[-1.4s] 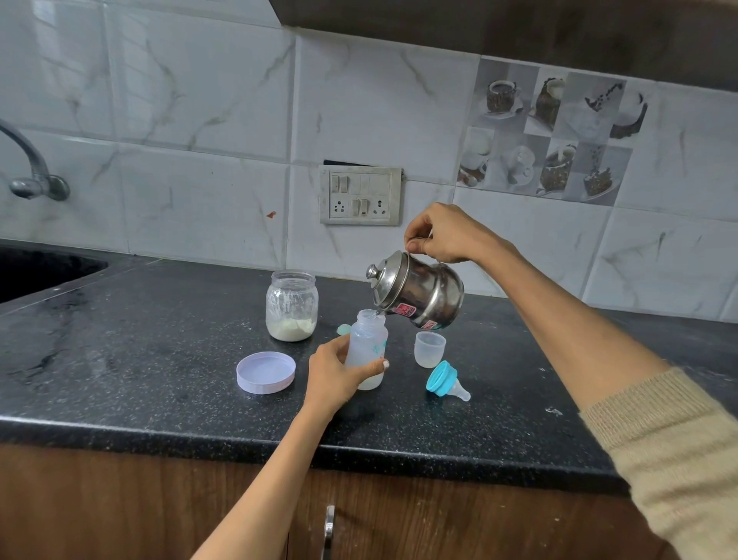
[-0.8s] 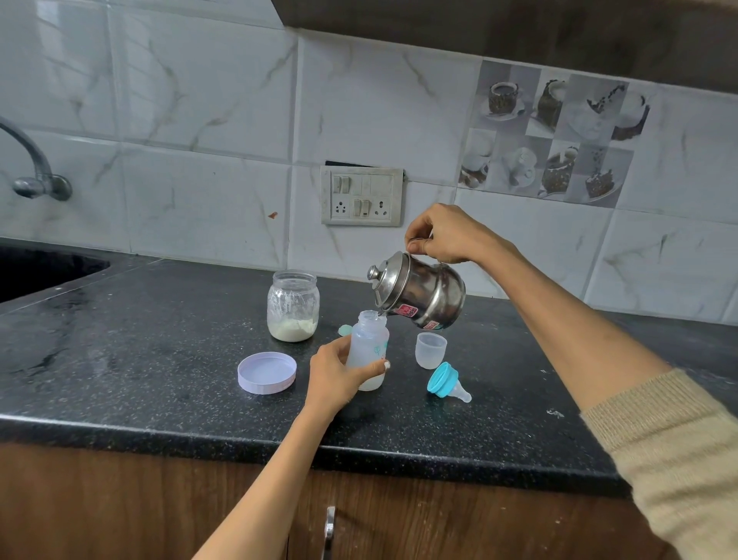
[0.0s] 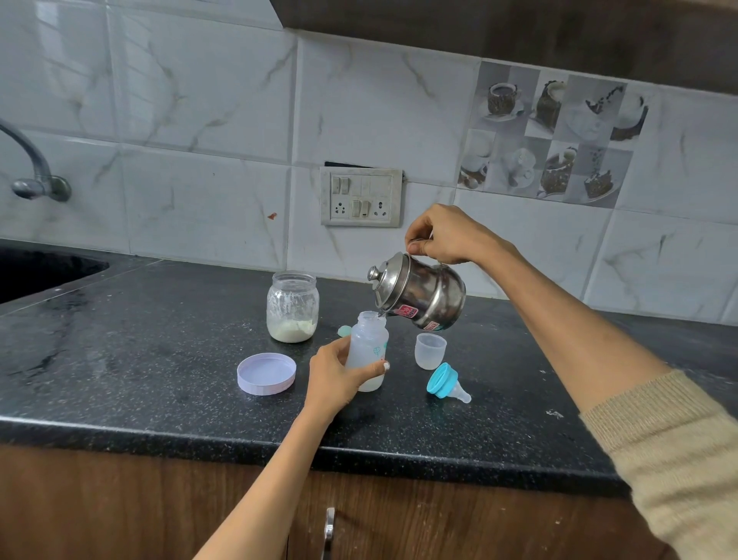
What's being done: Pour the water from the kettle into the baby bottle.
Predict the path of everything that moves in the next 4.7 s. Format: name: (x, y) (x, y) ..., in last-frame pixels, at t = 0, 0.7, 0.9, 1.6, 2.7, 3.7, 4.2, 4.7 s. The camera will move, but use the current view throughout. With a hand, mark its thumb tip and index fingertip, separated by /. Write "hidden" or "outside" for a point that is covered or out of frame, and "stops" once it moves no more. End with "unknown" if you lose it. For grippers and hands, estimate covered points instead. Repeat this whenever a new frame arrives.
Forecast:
steel kettle: (421, 292) (425, 291) (426, 291) (429, 293) (431, 295) stops

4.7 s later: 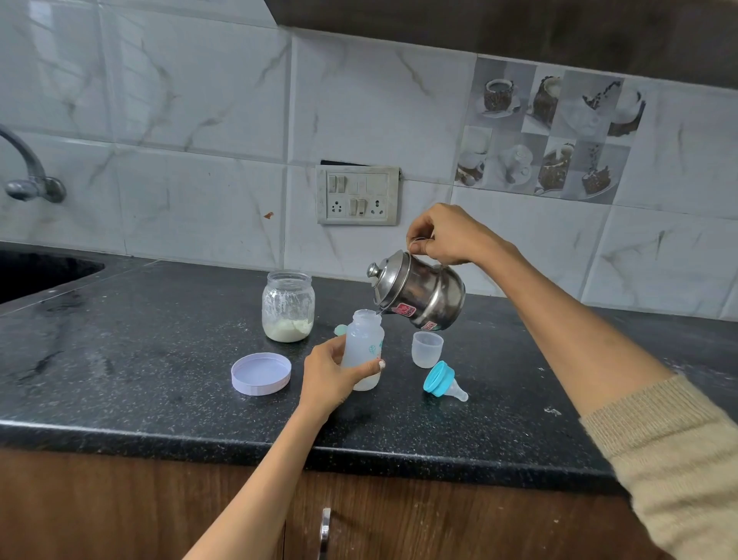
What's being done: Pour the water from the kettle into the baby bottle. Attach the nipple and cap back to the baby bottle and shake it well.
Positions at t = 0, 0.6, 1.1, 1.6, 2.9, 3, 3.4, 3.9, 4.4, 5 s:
steel kettle: (421, 291) (428, 318) (406, 295) (403, 294) (399, 312) stops
nipple with teal ring: (443, 382) (443, 382) (443, 382) (443, 382) (443, 382) (443, 382) (441, 382) (388, 301) (369, 319) (370, 321)
right hand: (411, 247)/(406, 245) (436, 279)/(434, 280) (433, 277)/(429, 278) (426, 298)/(423, 294) (421, 305)/(424, 297) (431, 296)/(435, 286) (424, 404)/(425, 365) (383, 334)/(374, 296) (371, 335)/(349, 310) (359, 313)/(368, 291)

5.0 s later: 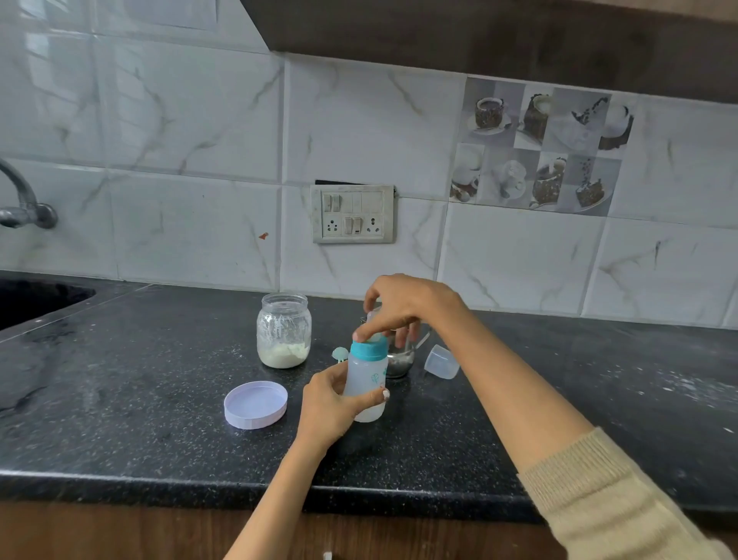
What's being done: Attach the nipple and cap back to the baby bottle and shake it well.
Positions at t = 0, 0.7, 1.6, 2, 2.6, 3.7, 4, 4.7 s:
clear plastic bottle cap: (442, 363) (442, 363) (440, 361) (448, 355) (370, 322) (371, 328) stops
right hand: (357, 338)/(366, 313) (353, 362)/(379, 342) (426, 370)/(453, 342) (438, 375)/(449, 343) (382, 337)/(346, 304) (378, 345)/(350, 323) (351, 339)/(382, 327) (356, 347)/(358, 324)

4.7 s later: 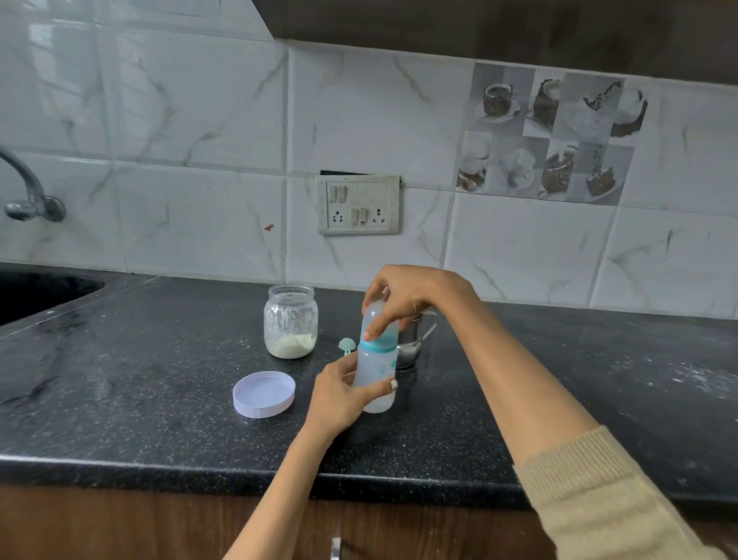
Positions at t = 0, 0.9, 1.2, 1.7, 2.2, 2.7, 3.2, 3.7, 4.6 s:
translucent baby bottle: (376, 378) (376, 377) (377, 377) (376, 378) (377, 373) (404, 339) (404, 370) (401, 311) (396, 354)
nipple with teal ring: (379, 339) (378, 337) (380, 339) (379, 338) (380, 336) (433, 290) (403, 318) (434, 269) (402, 306)
clear plastic bottle cap: (377, 319) (378, 326) (379, 318) (382, 318) (381, 319) (445, 275) (404, 299) (448, 255) (404, 287)
left hand: (395, 383)/(380, 359) (398, 382)/(381, 357) (396, 384)/(379, 358) (399, 386)/(382, 359) (395, 411)/(390, 357) (333, 360)/(336, 338) (332, 362)/(343, 345) (331, 363)/(348, 349) (338, 366)/(354, 354)
right hand: (363, 337)/(365, 315) (336, 313)/(401, 315) (366, 336)/(368, 309) (344, 308)/(382, 327) (361, 393)/(378, 338) (390, 335)/(440, 262) (386, 344)/(411, 270) (392, 301)/(437, 242) (373, 326)/(408, 268)

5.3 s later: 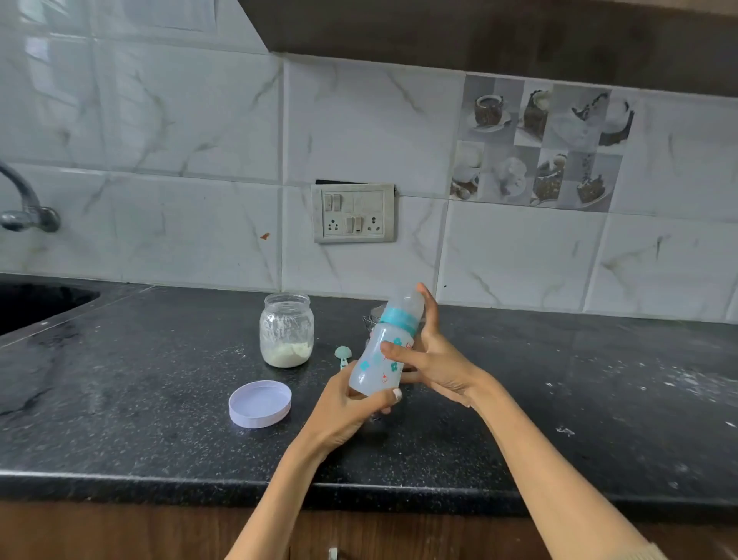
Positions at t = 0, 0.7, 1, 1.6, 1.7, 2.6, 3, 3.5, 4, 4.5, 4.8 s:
translucent baby bottle: (379, 363) (395, 333) (393, 363) (378, 365) (378, 360) (399, 305) (393, 319) (381, 377) (377, 393) stops
nipple with teal ring: (400, 318) (420, 287) (390, 313) (378, 315) (380, 308) (430, 263) (420, 279) (387, 333) (381, 350) stops
clear plastic bottle cap: (407, 303) (429, 271) (390, 294) (379, 296) (381, 290) (441, 250) (431, 264) (390, 315) (382, 332) stops
left hand: (400, 397)/(394, 379) (404, 402)/(343, 335) (407, 411)/(350, 338) (401, 402)/(386, 370) (400, 397)/(388, 372) (404, 408)/(354, 353) (405, 410)/(357, 356) (403, 404)/(373, 356) (393, 397)/(386, 371) stops
right hand: (379, 353)/(412, 284) (374, 318)/(414, 259) (367, 332)/(395, 270) (335, 344)/(373, 274) (351, 336)/(376, 270) (391, 297)/(427, 233) (384, 310)/(413, 249) (368, 362)/(381, 297) (364, 376)/(371, 311) (368, 323)/(370, 307) (374, 373)/(380, 321)

